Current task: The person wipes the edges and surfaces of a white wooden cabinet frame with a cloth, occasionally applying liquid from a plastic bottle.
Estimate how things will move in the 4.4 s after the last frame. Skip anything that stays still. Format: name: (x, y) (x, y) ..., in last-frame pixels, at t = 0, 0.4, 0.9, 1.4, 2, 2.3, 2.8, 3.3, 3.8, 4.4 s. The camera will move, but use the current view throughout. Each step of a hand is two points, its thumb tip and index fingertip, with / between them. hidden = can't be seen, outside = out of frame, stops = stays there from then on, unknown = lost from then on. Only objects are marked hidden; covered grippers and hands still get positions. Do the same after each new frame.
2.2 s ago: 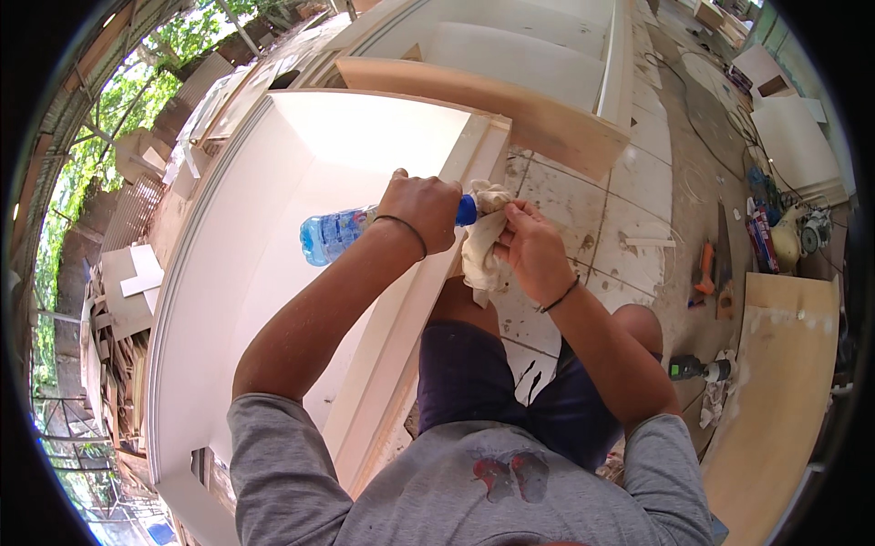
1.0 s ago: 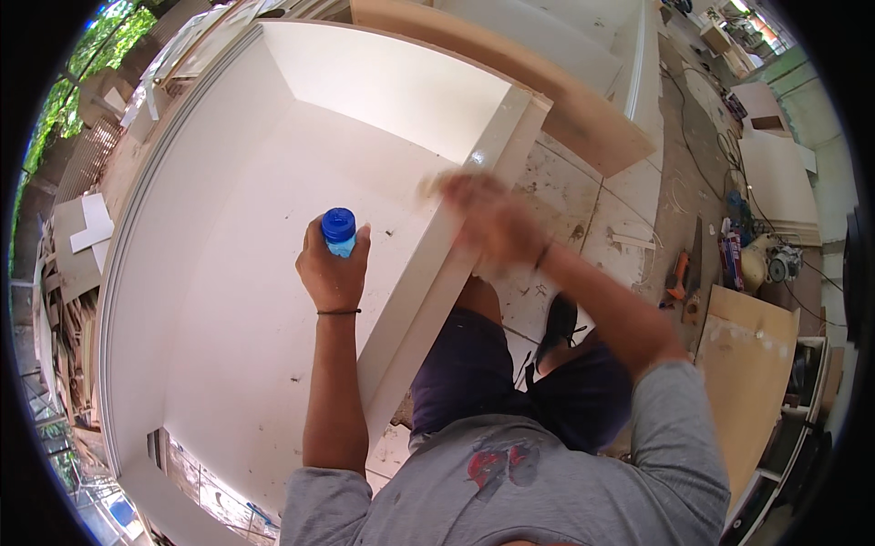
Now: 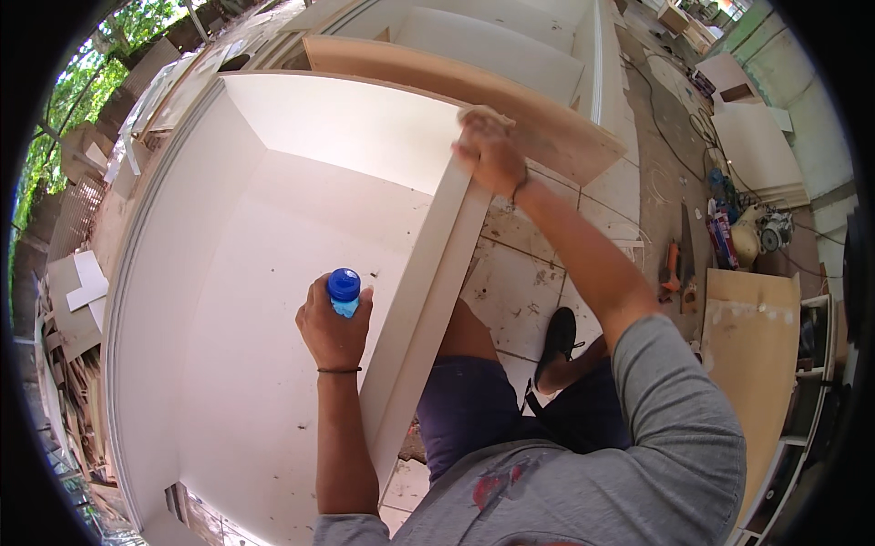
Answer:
beige cloth rag: (483, 120) (467, 126) (451, 140) (490, 115) (445, 153) (469, 145) (443, 238) (431, 309) (401, 291) (421, 322)
left hand: (366, 288)/(336, 277) (363, 288)/(334, 278) (362, 288)/(332, 277) (367, 287)/(337, 278) (363, 288)/(333, 280) (361, 289)/(332, 282) (357, 285)/(330, 283) (351, 276)/(327, 283) (354, 271)/(331, 277) (358, 270)/(336, 274)
right hand: (456, 153)/(465, 123) (441, 159)/(448, 135) (439, 166)/(446, 136) (450, 150)/(465, 123) (443, 178)/(441, 147) (439, 170)/(440, 143) (419, 309)/(402, 267) (403, 381)/(382, 338) (411, 348)/(399, 302) (394, 395)/(379, 359)

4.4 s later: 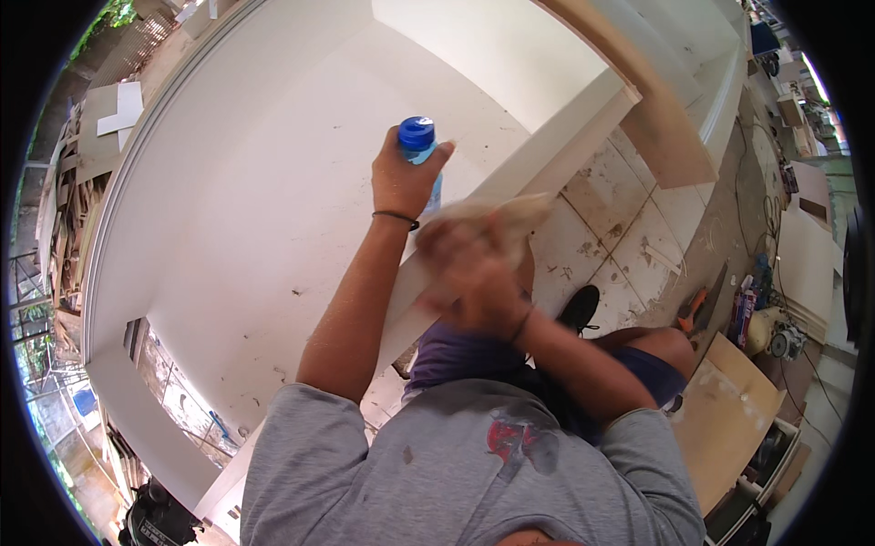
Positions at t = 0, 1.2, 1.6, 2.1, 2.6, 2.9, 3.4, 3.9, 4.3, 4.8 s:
clear blue plastic bottle with blue cap: (420, 161) (417, 167) (409, 167) (397, 173) (405, 177) (411, 173) (412, 163) (396, 177) (403, 177) (407, 177)
beige cloth rag: (489, 221) (465, 251) (488, 234) (539, 177) (491, 208) (521, 164) (492, 222) (489, 213) (508, 219) (566, 127)
left hand: (446, 145)/(418, 143) (448, 149)/(417, 141) (441, 146)/(410, 143) (430, 146)/(400, 142) (437, 149)/(406, 142) (443, 148)/(413, 143) (443, 148)/(410, 139) (434, 148)/(404, 142) (435, 151)/(406, 142) (439, 157)/(410, 148)
right hand: (428, 285)/(429, 241) (427, 312)/(424, 266) (435, 283)/(432, 243) (456, 218)/(469, 174) (448, 263)/(450, 226) (472, 242)/(482, 201) (428, 273)/(435, 229) (439, 272)/(433, 221) (410, 310)/(409, 244) (551, 150)/(560, 135)

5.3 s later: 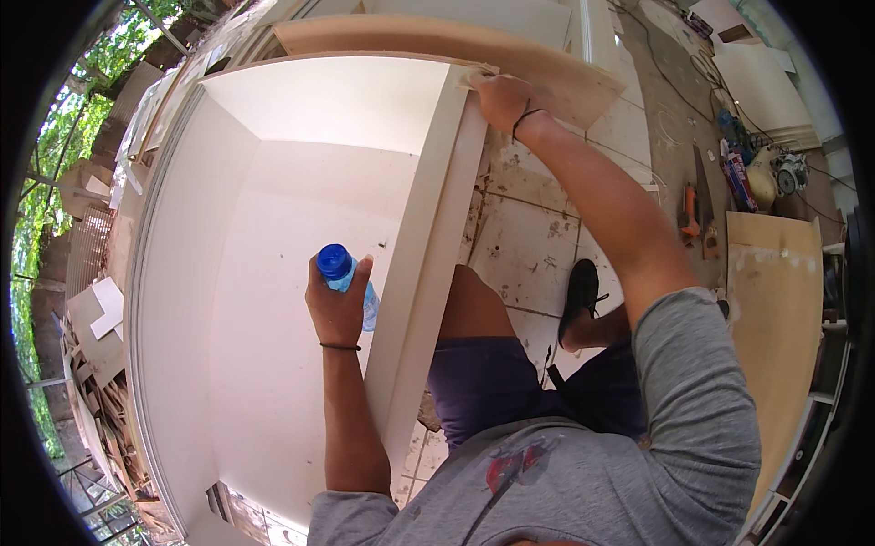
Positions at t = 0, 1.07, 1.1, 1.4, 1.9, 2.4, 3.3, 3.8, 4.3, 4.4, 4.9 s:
clear blue plastic bottle with blue cap: (349, 287) (354, 275) (356, 275) (357, 272) (316, 340) (318, 341) (317, 329) (320, 318) (317, 294) (318, 305) (320, 305)
beige cloth rag: (479, 79) (451, 168) (444, 220) (470, 153) (461, 171) (461, 219) (477, 109) (454, 170) (478, 132) (461, 167) (478, 151)
left hand: (365, 257)/(343, 261) (382, 259)/(354, 255) (381, 262)/(353, 256) (380, 259)/(348, 253) (338, 313)/(306, 322) (335, 316)/(308, 333) (332, 315)/(303, 333) (334, 303)/(310, 322) (334, 292)/(305, 307) (337, 302)/(310, 317) (341, 302)/(314, 316)
right hand: (489, 99)/(486, 91) (460, 205)/(459, 204) (451, 244)/(450, 241) (468, 183)/(465, 179) (459, 199)/(451, 193) (440, 186)/(435, 176) (477, 98)/(467, 89) (442, 246)/(436, 200) (455, 139)/(453, 121) (450, 204)/(439, 184) (445, 89)/(438, 91)

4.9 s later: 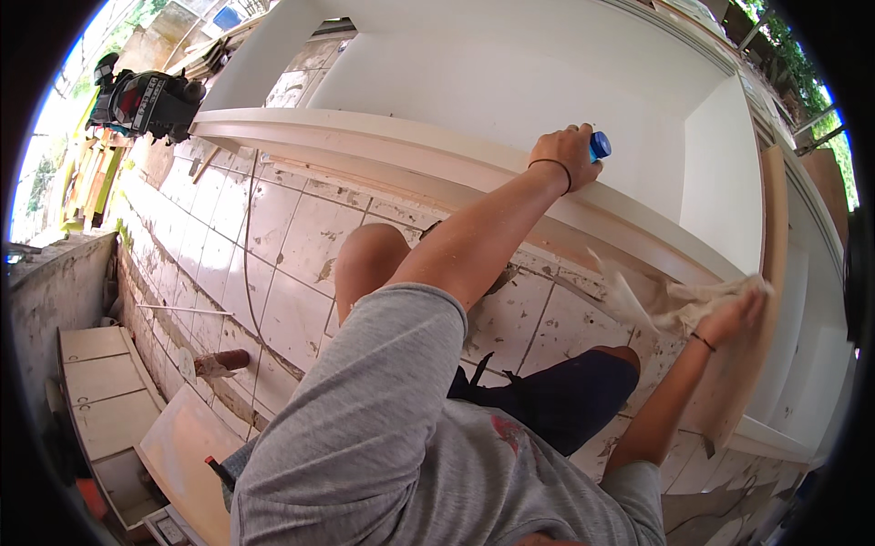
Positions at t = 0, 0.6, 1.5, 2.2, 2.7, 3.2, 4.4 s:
clear blue plastic bottle with blue cap: (595, 149) (575, 146) (587, 153) (549, 161) (542, 171) (541, 170) (546, 180)
beige cloth rag: (690, 303) (738, 291) (730, 304) (727, 293) (710, 301) (725, 311) (723, 319)
left hand: (598, 166)/(583, 142) (589, 162)/(574, 139) (597, 167)/(583, 142) (574, 170)/(550, 146) (558, 180)/(544, 157) (557, 179)/(541, 157) (561, 187)/(546, 162)
right hand: (739, 277)/(736, 273) (726, 261)/(746, 269) (729, 272)/(751, 276) (702, 288)/(713, 288) (712, 301)/(713, 300) (725, 305)/(725, 315) (726, 310)/(725, 318)

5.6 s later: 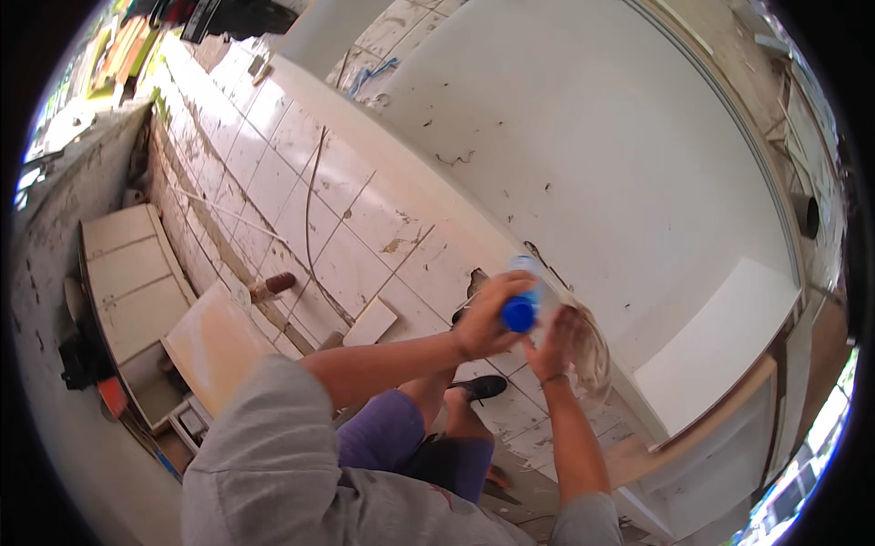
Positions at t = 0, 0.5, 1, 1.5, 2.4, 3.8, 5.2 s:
clear blue plastic bottle with blue cap: (521, 296) (393, 388) (332, 435) (323, 452) (314, 432) hidden hidden
beige cloth rag: (591, 352) (526, 244) (678, 359) (706, 303) (223, 464) hidden hidden
left hand: (530, 325)/(526, 284) (410, 391)/(390, 371) (346, 432)/(322, 422) (320, 444)/(311, 454) (317, 431)/(313, 439) (280, 358)/(280, 350) (192, 103)/(200, 106)
right hand: (520, 331)/(560, 301) (491, 247)/(496, 215) (722, 352)/(725, 334) (662, 308)/(665, 285) (216, 462)/(216, 459) (346, 268)/(362, 257) (265, 137)/(279, 140)

